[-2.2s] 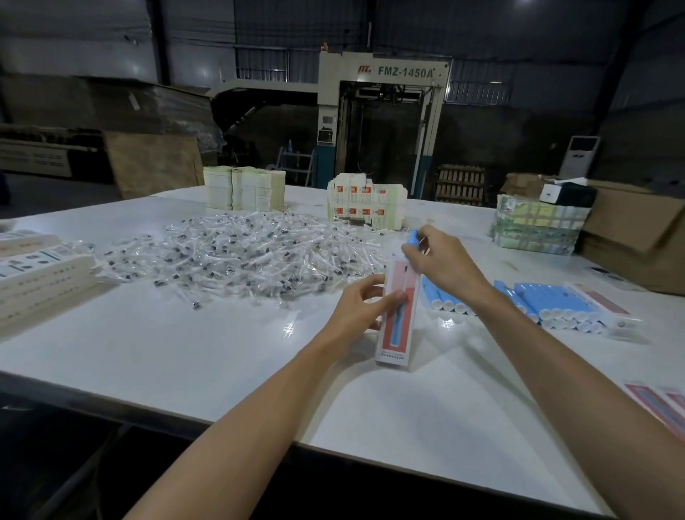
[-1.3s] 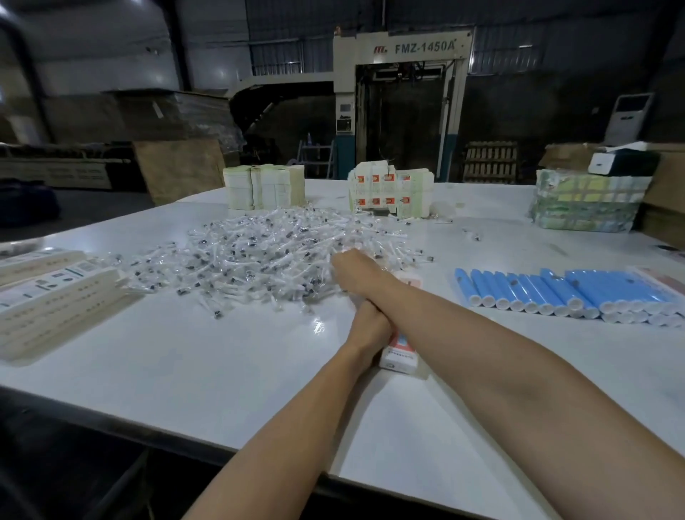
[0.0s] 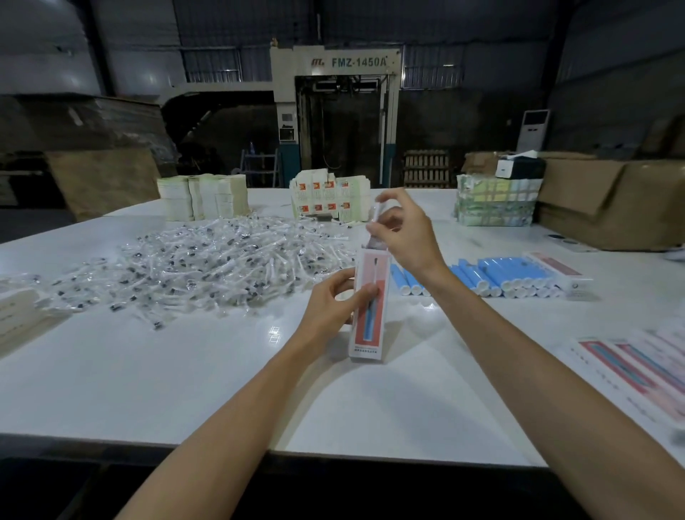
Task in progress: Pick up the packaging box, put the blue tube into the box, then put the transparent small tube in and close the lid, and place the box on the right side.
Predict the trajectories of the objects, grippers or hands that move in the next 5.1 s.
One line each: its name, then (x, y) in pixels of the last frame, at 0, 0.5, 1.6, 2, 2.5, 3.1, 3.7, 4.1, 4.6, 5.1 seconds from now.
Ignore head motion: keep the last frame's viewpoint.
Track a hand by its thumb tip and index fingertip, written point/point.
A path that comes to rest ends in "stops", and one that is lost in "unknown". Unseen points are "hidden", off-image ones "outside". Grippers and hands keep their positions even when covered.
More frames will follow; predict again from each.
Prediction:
red and white packaging box: (370, 305) (370, 303) (368, 304) (373, 308) (379, 321) (381, 332) (382, 326) (382, 324) (383, 323) (374, 319)
left hand: (371, 279)/(363, 268) (370, 278)/(364, 267) (373, 279)/(350, 253) (379, 282)/(360, 242) (383, 294)/(368, 264) (390, 298)/(381, 267) (395, 295)/(377, 259) (395, 296)/(377, 263) (396, 300)/(375, 257) (385, 289)/(375, 249)
right hand: (369, 224)/(377, 203) (372, 237)/(372, 228) (388, 257)/(393, 240) (387, 268)/(387, 244) (389, 274)/(380, 271) (402, 268)/(396, 264) (403, 249)/(403, 241) (401, 256)/(392, 255) (401, 268)/(391, 263) (395, 271)/(388, 258)

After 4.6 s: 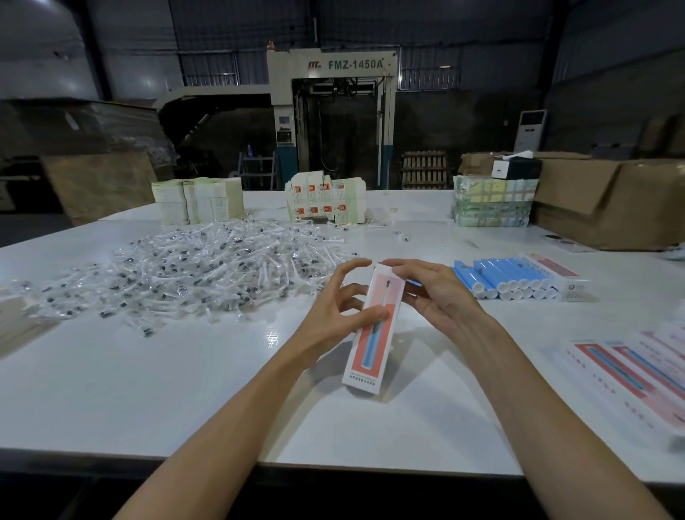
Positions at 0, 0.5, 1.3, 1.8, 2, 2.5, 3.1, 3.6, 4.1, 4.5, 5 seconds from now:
red and white packaging box: (375, 328) (364, 325) (371, 328) (371, 334) (370, 335) (382, 344) (381, 344) (386, 329) (599, 341) (649, 365) (628, 350)
left hand: (387, 304)/(367, 261) (376, 294)/(366, 252) (363, 277)/(355, 254) (362, 281)/(356, 267) (363, 281)/(357, 270) (361, 277)/(359, 279) (357, 276)/(359, 283) (362, 280)/(361, 284) (370, 336)/(377, 335) (356, 346)/(367, 347) (318, 337)/(328, 338)
right hand: (393, 271)/(383, 266) (386, 274)/(380, 261) (379, 269)/(375, 266) (377, 273)/(373, 273) (377, 273)/(371, 273) (374, 275)/(369, 275) (373, 278)/(369, 281) (371, 296)/(388, 273) (589, 345)/(587, 316) (626, 359)/(635, 339) (349, 292)/(362, 312)

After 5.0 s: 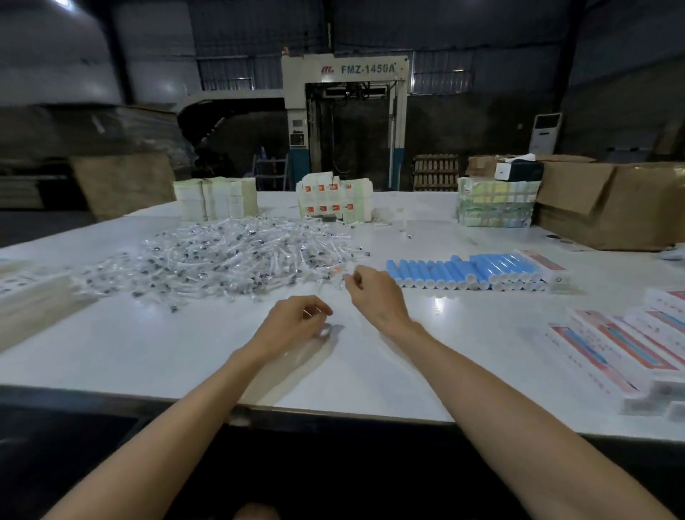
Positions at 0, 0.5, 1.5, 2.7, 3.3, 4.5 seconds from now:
red and white packaging box: (30, 292) (30, 292) (212, 260) (325, 270) (322, 273) (328, 280)
blue tube: hidden hidden (387, 270) (390, 265) (392, 273) (375, 216)
left hand: (322, 313)/(331, 314) (98, 292)/(88, 272) (231, 261)/(234, 263) (336, 269)/(337, 267) (340, 270)/(337, 264) (353, 275)/(353, 265)
right hand: (350, 275)/(361, 293) (330, 289)/(334, 307) (321, 289)/(323, 306) (388, 268)/(392, 263) (407, 293)/(393, 287) (370, 212)/(392, 187)

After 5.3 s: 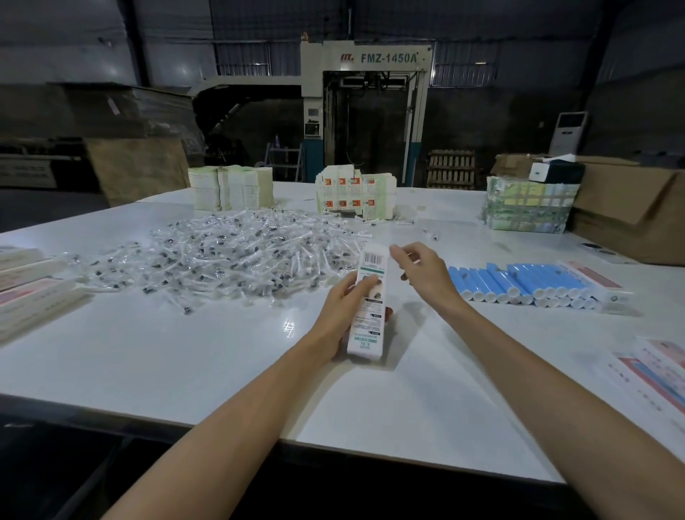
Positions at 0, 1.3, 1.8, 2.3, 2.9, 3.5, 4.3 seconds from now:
red and white packaging box: (370, 303) (386, 306) (383, 306) (382, 307) (388, 307) (389, 320) (392, 331)
small transparent tube: hidden (435, 213) (391, 231) hidden hidden hidden hidden
left hand: (375, 280)/(378, 277) (395, 287)/(389, 271) (396, 285)/(389, 271) (388, 280)/(385, 269) (394, 282)/(371, 239) (398, 290)/(384, 254) (406, 298)/(398, 267)
right hand: (396, 246)/(397, 258) (433, 209)/(447, 196) (387, 238)/(395, 223) (385, 253)/(384, 250) (398, 273)/(401, 248) (403, 281)/(396, 269) (420, 268)/(411, 265)

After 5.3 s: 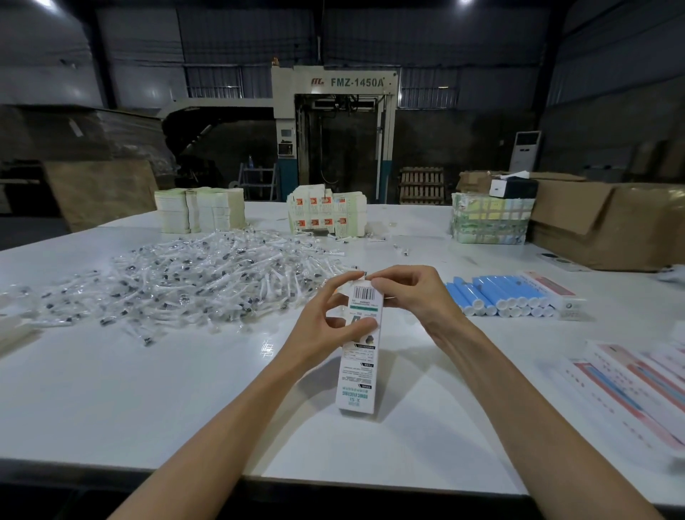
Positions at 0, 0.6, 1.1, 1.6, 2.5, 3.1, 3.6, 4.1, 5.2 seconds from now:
red and white packaging box: (361, 345) (369, 343) (371, 348) (407, 330) outside outside hidden hidden hidden
red and white packaging box: hidden hidden hidden hidden hidden hidden outside outside (356, 289)
left hand: (372, 318)/(359, 271) (363, 298)/(356, 274) (362, 301)/(356, 283) (353, 302)/(352, 282) (347, 337)/(365, 336) (343, 329)/(351, 332) (61, 334)/(58, 310) outside (353, 297)/(350, 291)
right hand: (373, 281)/(367, 280) (374, 292)/(369, 276) (378, 290)/(375, 271) (393, 300)/(387, 289) (624, 356)/(648, 332) (359, 307)/(363, 320) (331, 330)/(341, 345) (328, 331)/(340, 345) (371, 274)/(369, 273)

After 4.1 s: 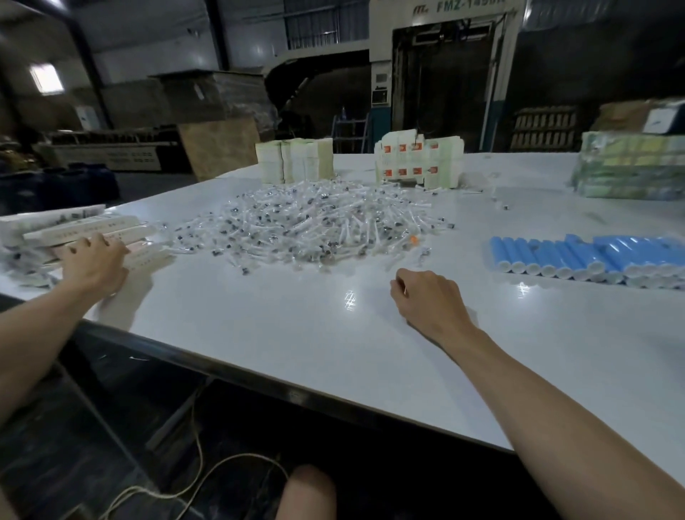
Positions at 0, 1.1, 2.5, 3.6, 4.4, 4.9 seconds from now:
red and white packaging box: (107, 261) (433, 233) (405, 270) (418, 278) (413, 276) (356, 244)
blue tube: (500, 254) (500, 254) (494, 252) (481, 189) (440, 208) hidden
left hand: (115, 272)/(109, 255) (430, 243)/(428, 238) (416, 250)/(404, 236) (426, 253)/(421, 237) (429, 249)/(424, 231) (358, 224)/(358, 218)
right hand: (401, 278)/(412, 294) (454, 219)/(453, 219) (499, 275)/(491, 277) (488, 181)/(533, 146) (433, 213)/(441, 197) (422, 233)/(415, 225)

